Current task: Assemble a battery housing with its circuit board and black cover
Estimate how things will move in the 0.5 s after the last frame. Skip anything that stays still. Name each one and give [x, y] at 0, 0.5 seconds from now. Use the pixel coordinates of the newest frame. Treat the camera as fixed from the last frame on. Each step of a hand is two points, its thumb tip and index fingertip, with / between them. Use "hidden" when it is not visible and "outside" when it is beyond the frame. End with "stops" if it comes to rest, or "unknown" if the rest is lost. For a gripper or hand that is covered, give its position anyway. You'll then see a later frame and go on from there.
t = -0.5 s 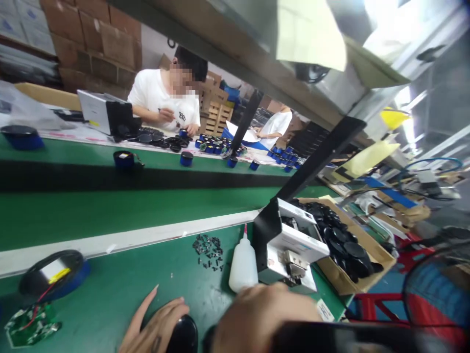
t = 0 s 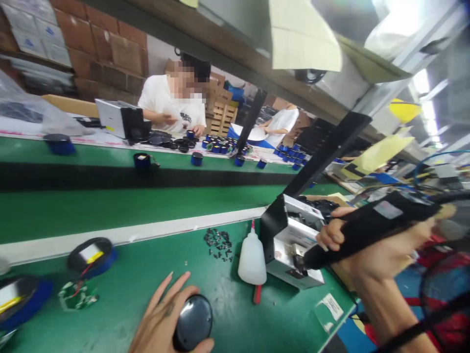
left hand: [193, 329]/[197, 292] outside/[203, 305]

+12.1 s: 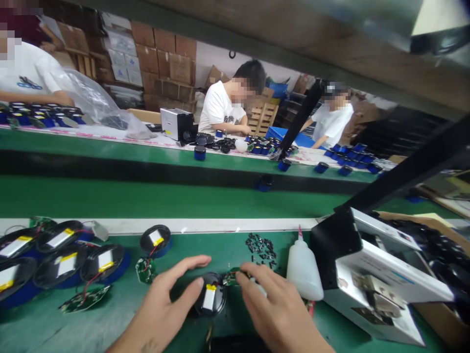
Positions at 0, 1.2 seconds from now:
open battery housing with wired circuit board: [210, 296] [199, 294]
left hand: [201, 279]/[209, 259] [204, 266]/[208, 270]
right hand: [248, 288]/[233, 280] [255, 246]/[253, 243]

